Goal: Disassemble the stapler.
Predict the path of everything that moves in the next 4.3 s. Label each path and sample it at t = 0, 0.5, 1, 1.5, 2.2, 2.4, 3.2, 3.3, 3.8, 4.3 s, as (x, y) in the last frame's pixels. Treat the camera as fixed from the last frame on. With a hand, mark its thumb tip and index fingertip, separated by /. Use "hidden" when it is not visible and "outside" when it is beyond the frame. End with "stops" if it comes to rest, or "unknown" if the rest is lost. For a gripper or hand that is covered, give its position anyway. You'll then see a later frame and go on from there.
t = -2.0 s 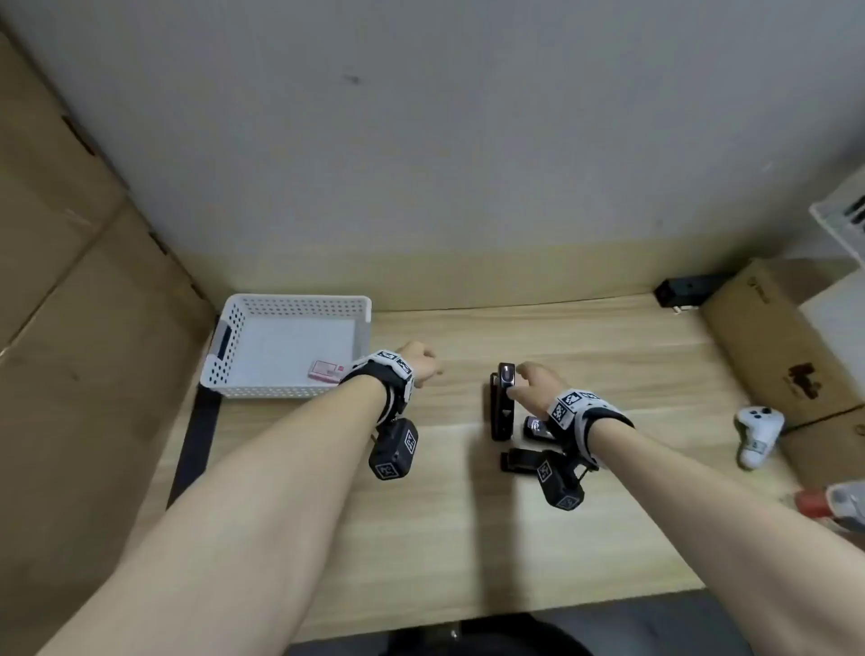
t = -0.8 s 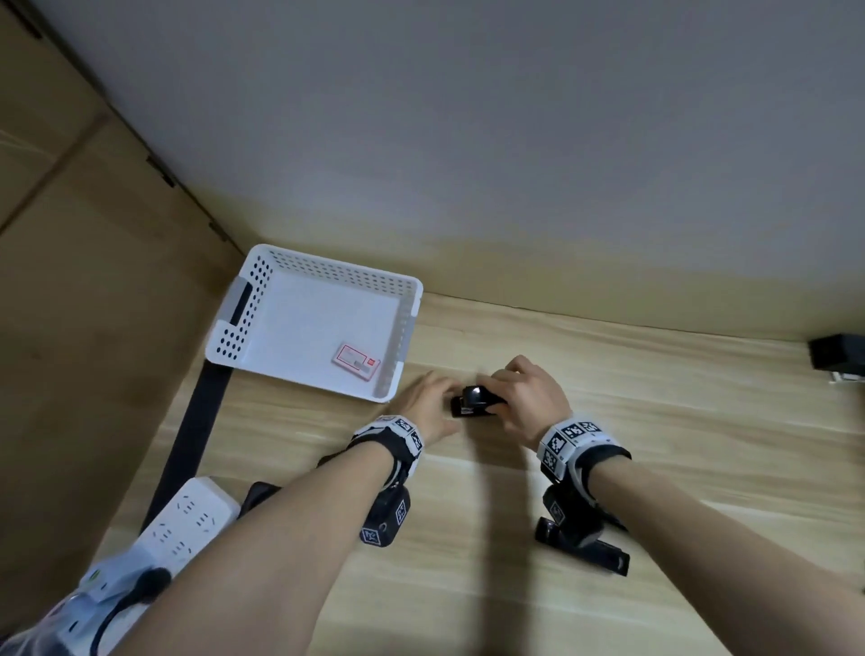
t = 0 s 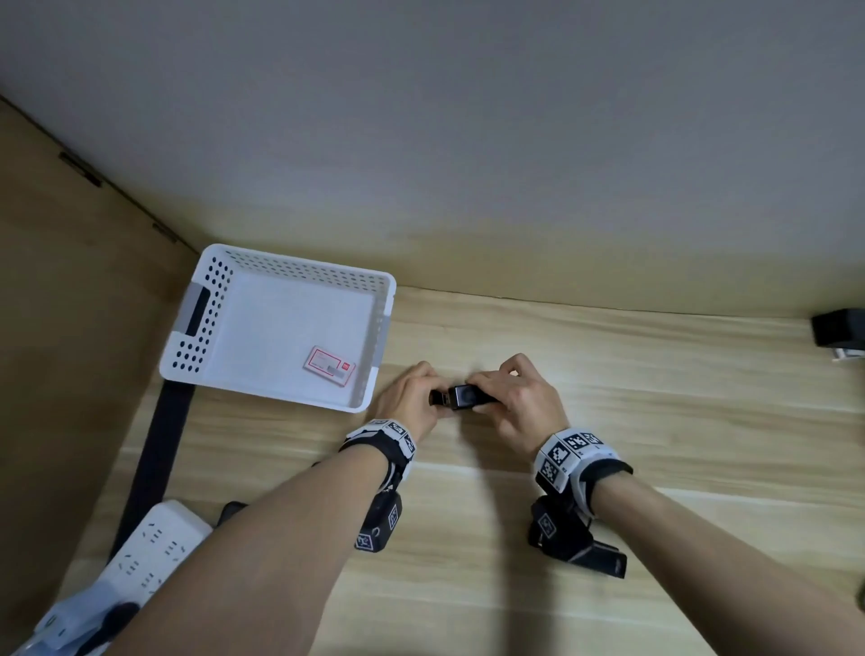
black stapler with sliding metal magazine: (469, 396) (469, 395) (467, 393) (489, 392) (491, 392) (491, 390) (500, 391) stops
left hand: (458, 416)/(449, 402) (458, 416)/(450, 390) (459, 413)/(448, 392) (462, 411)/(454, 392) (458, 419)/(448, 399) (473, 420)/(463, 365) (479, 398)/(485, 376) (481, 398)/(487, 379) (483, 391)/(481, 384) (483, 391)/(484, 383)
right hand: (483, 409)/(469, 384) (484, 407)/(474, 385) (485, 402)/(470, 382) (501, 404)/(502, 356) (526, 377)/(527, 376) (525, 381)/(530, 381) (527, 384)/(535, 383) (526, 385)/(536, 385) (529, 389)/(538, 384) (534, 382)/(546, 376)

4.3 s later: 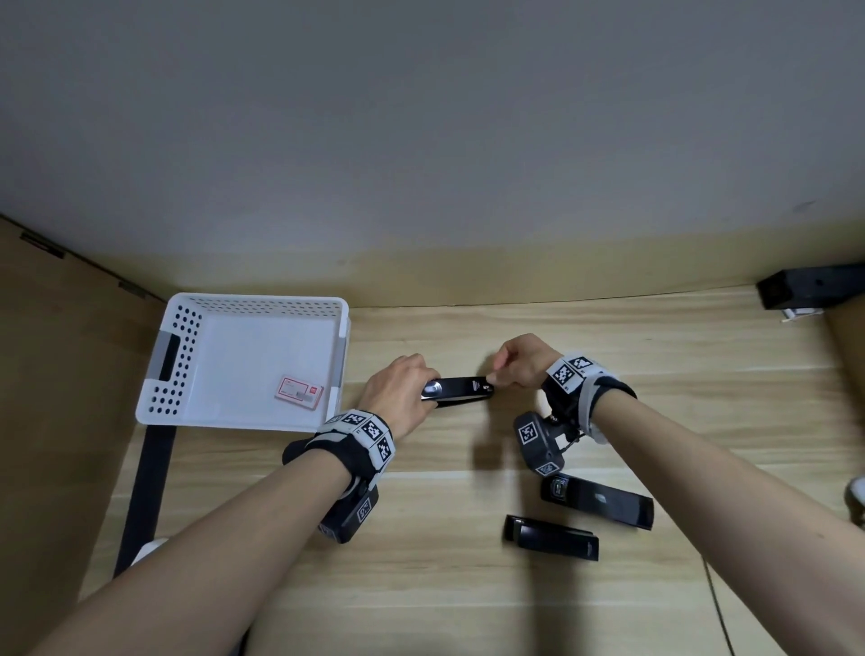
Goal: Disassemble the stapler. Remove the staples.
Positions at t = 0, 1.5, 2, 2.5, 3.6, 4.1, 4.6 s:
black stapler with sliding metal magazine: (456, 391) (454, 390) (482, 384) stops
red and white staple box sleeve: (299, 392) (299, 392) (299, 392) (299, 392) (303, 386) (329, 449) (364, 508)
left hand: (438, 396)/(439, 388) (409, 401)/(407, 398) (395, 398)/(391, 397) (396, 395)/(397, 380) (292, 393)/(298, 376) (326, 463)/(326, 436) (363, 522)/(360, 494)
right hand: (489, 381)/(499, 374) (471, 398)/(462, 375) (505, 391)/(499, 370) (478, 392)/(476, 361) (418, 438)/(408, 433) (387, 461)/(378, 462) (386, 530)/(381, 493)

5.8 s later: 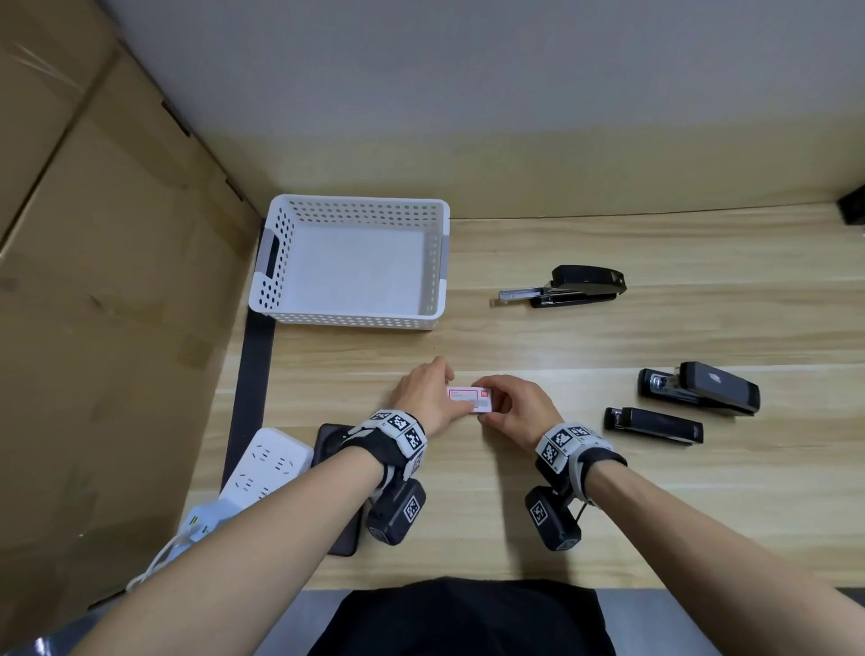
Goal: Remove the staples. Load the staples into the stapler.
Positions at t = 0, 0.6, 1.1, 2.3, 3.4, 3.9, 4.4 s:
red and white staple box sleeve: (469, 399) (464, 407) (448, 399) hidden hidden (480, 364) (480, 364)
inner staple box tray with staples: hidden (491, 405) (498, 393) (503, 394) (494, 391) (496, 383) (496, 383)
left hand: (473, 406)/(451, 380) (445, 416)/(445, 399) (427, 409)/(426, 393) (502, 394)/(497, 382) (486, 365)/(489, 371) (510, 311)/(511, 308) (506, 293)/(509, 288)
right hand: (483, 418)/(474, 397) (492, 424)/(483, 396) (514, 412)/(506, 386) (529, 377)/(531, 377) (502, 402)/(507, 389) (526, 378)/(530, 380) (541, 372)/(541, 374)

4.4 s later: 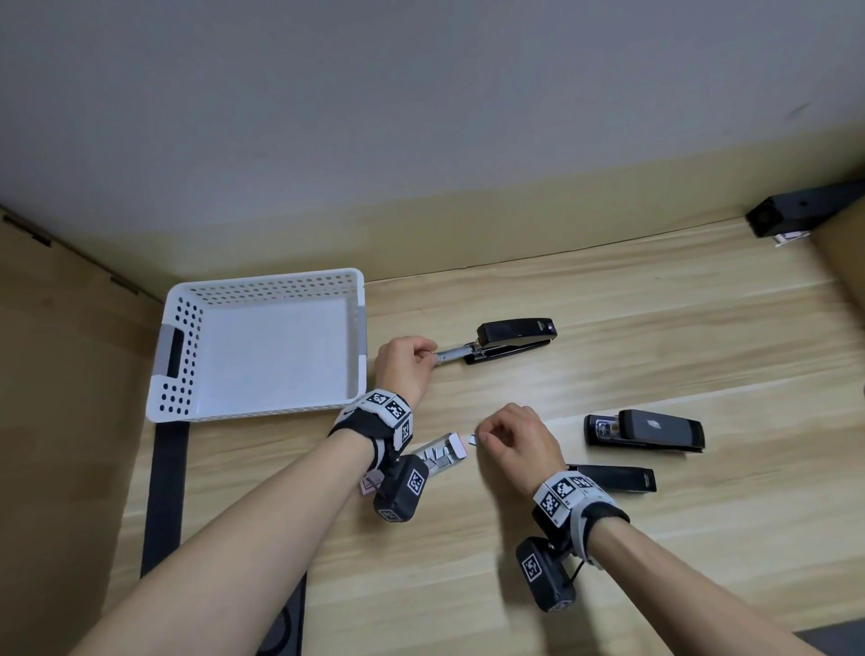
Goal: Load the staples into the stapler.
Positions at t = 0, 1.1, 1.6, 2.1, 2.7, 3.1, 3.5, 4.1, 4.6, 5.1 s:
left hand: (435, 356)/(439, 350) (437, 346)/(443, 345) (437, 351)/(441, 347) (440, 349)/(447, 345) (446, 354)/(452, 352) (448, 355)/(449, 355) (444, 357)/(451, 359) (431, 356)/(433, 346) (440, 355)/(442, 353) (474, 346)/(461, 354)
right hand: (483, 436)/(483, 439) (461, 443)/(463, 439) (439, 463)/(442, 459) (477, 433)/(480, 435) (481, 428)/(485, 433) (479, 428)/(484, 433) (478, 430)/(484, 433) (482, 428)/(484, 432) (484, 425)/(485, 429) (481, 426)/(483, 425)

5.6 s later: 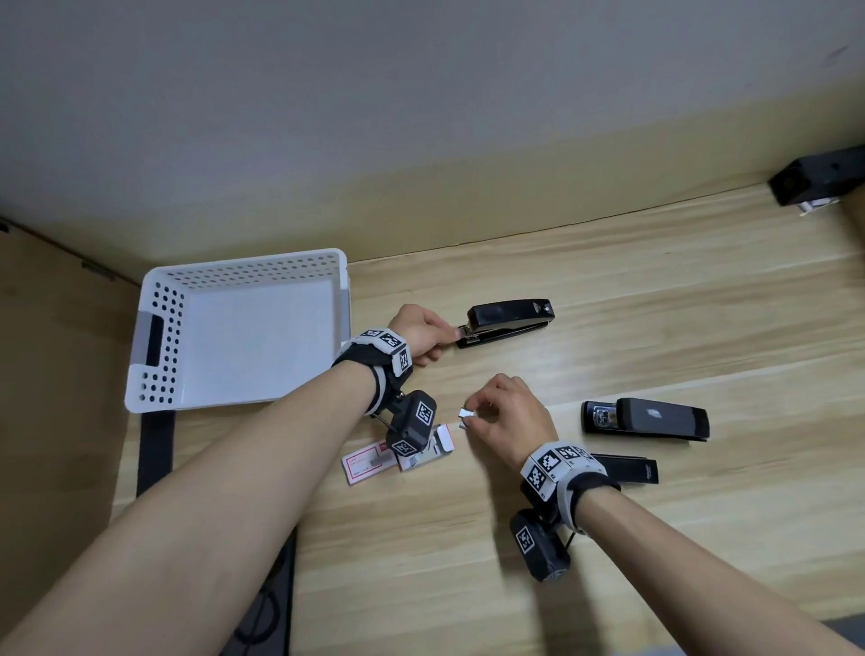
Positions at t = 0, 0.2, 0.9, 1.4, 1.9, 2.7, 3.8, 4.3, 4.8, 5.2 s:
short silver staple strip: (466, 413) (467, 413) (460, 407) (460, 388) (461, 399) (440, 391) (443, 334) stops
short silver staple strip: (462, 425) (462, 425) (462, 425) (462, 425) (462, 425) (462, 425) (469, 416) (467, 415) (467, 414) (465, 403)
left hand: (462, 333)/(452, 339) (463, 332)/(452, 338) (427, 381)/(436, 373) (426, 395)/(430, 400) (440, 395)/(441, 397) (441, 390)/(443, 381) (449, 330)/(440, 331) (444, 339)/(436, 339) (450, 338)/(439, 332) (418, 350)/(426, 340)
right hand: (465, 416)/(467, 412) (466, 420)/(468, 416) (462, 411)/(465, 409) (460, 393)/(465, 390) (483, 411)/(468, 398) (490, 407)/(473, 408) (469, 420)/(472, 413) (467, 421)/(470, 412) (467, 421)/(470, 412) (469, 410)/(467, 405)

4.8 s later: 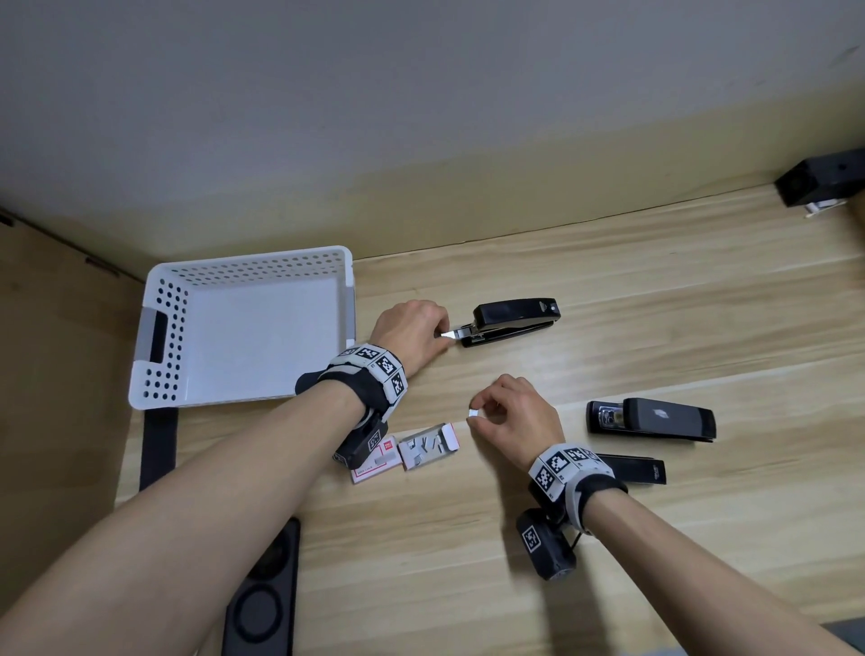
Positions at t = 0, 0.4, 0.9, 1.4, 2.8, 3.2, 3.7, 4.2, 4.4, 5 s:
short silver staple strip: (473, 413) (471, 402) (457, 407) (465, 399) (423, 339) (429, 337) hidden hidden hidden hidden
left hand: (456, 337)/(444, 330) (424, 348)/(432, 338) (416, 400)/(423, 401) (430, 399)/(437, 399) (438, 339)/(430, 339) (443, 341)/(432, 331) (429, 350)/(436, 348) (414, 346)/(430, 332) (389, 408)/(406, 396) (410, 472)/(413, 443)
right hand: (472, 420)/(475, 411) (474, 409)/(473, 404) (463, 400)/(467, 402) (464, 396)/(479, 400) (479, 389)/(475, 381) (480, 386)/(476, 383) (481, 387)/(475, 384) (466, 397)/(466, 398) (447, 430)/(451, 433) (432, 453)/(433, 448)

